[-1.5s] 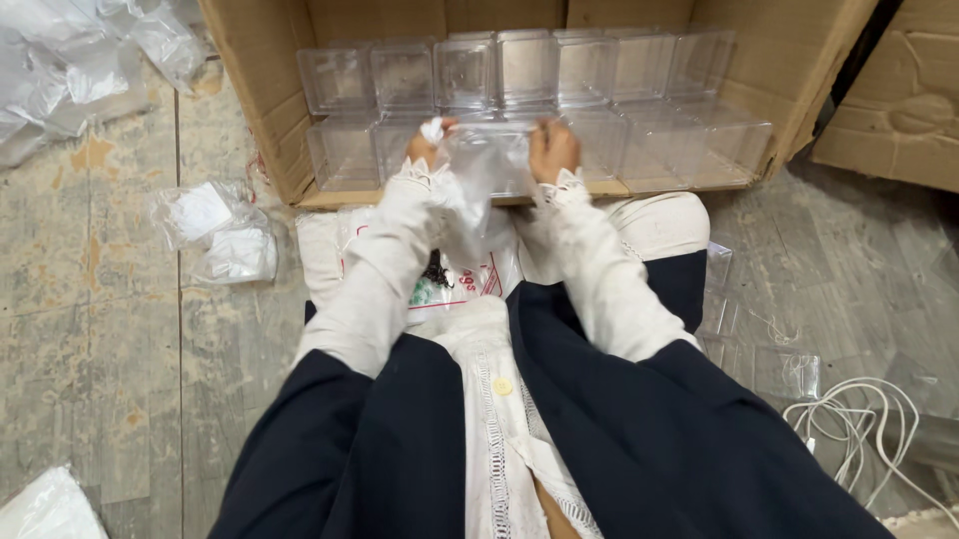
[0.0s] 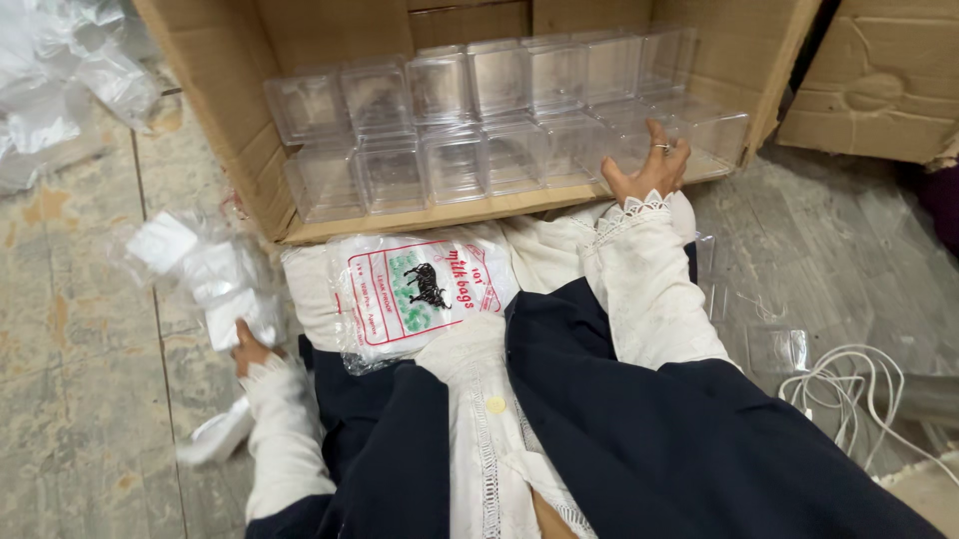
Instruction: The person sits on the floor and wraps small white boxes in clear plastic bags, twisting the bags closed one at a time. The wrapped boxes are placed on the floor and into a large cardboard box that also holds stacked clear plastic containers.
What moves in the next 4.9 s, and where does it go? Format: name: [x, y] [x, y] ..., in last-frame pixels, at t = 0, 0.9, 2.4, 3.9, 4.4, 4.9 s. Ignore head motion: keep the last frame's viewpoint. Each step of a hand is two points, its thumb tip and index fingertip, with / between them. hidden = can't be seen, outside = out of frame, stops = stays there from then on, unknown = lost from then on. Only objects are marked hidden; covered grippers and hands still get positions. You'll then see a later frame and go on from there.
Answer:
small white box in clear bag: hidden [469, 248] [467, 239] [187, 318] [189, 313] [193, 303]
clear plastic bag: hidden hidden hidden hidden [214, 254] [438, 192]
crumpled white cloth: [217, 431] [403, 212] [420, 161] [150, 446] [181, 272] [354, 185]
left hand: [277, 336]/[242, 324] [451, 212]/[438, 190] [452, 171]/[446, 161] [209, 331]/[145, 326] [199, 253]/[182, 241] [400, 194]/[383, 164]
right hand: [602, 162]/[648, 117] [484, 194]/[478, 187] [529, 170]/[529, 162] [657, 155]/[717, 99] [459, 185]/[500, 131] [445, 244]/[438, 224]

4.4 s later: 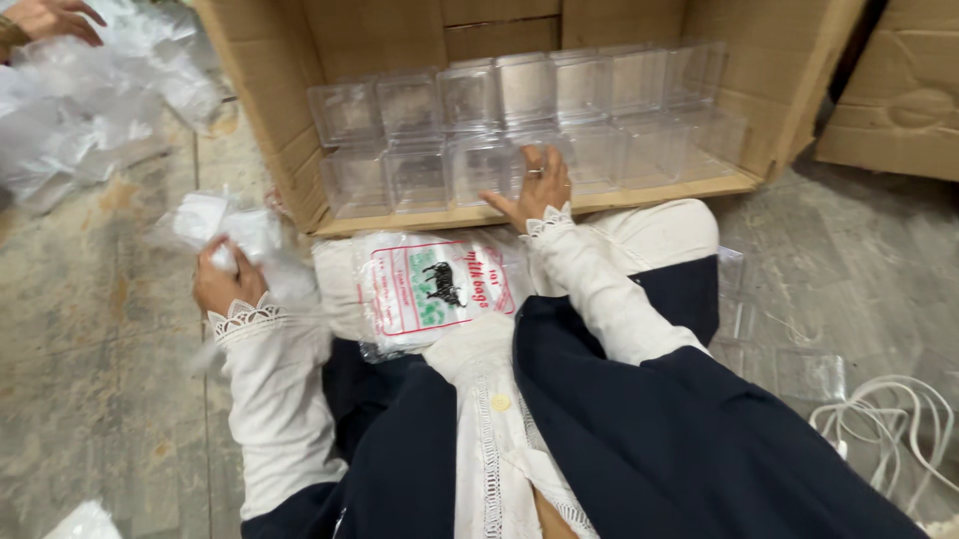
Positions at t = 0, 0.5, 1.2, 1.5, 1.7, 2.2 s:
clear plastic bag: [252, 247] [458, 197] [485, 266] [490, 270] [485, 286] [500, 212]
crumpled white cloth: [222, 262] [377, 186] [426, 211] [432, 222] [435, 227] [446, 160]
left hand: [238, 246]/[225, 234] [419, 196]/[406, 167] [474, 216]/[463, 212] [482, 230]/[479, 221] [473, 224]/[473, 224] [472, 166]/[477, 168]
right hand: [484, 193]/[526, 141] [463, 248]/[458, 229] [500, 215]/[499, 211] [503, 218]/[503, 220] [503, 223]/[502, 227] [561, 154]/[560, 158]

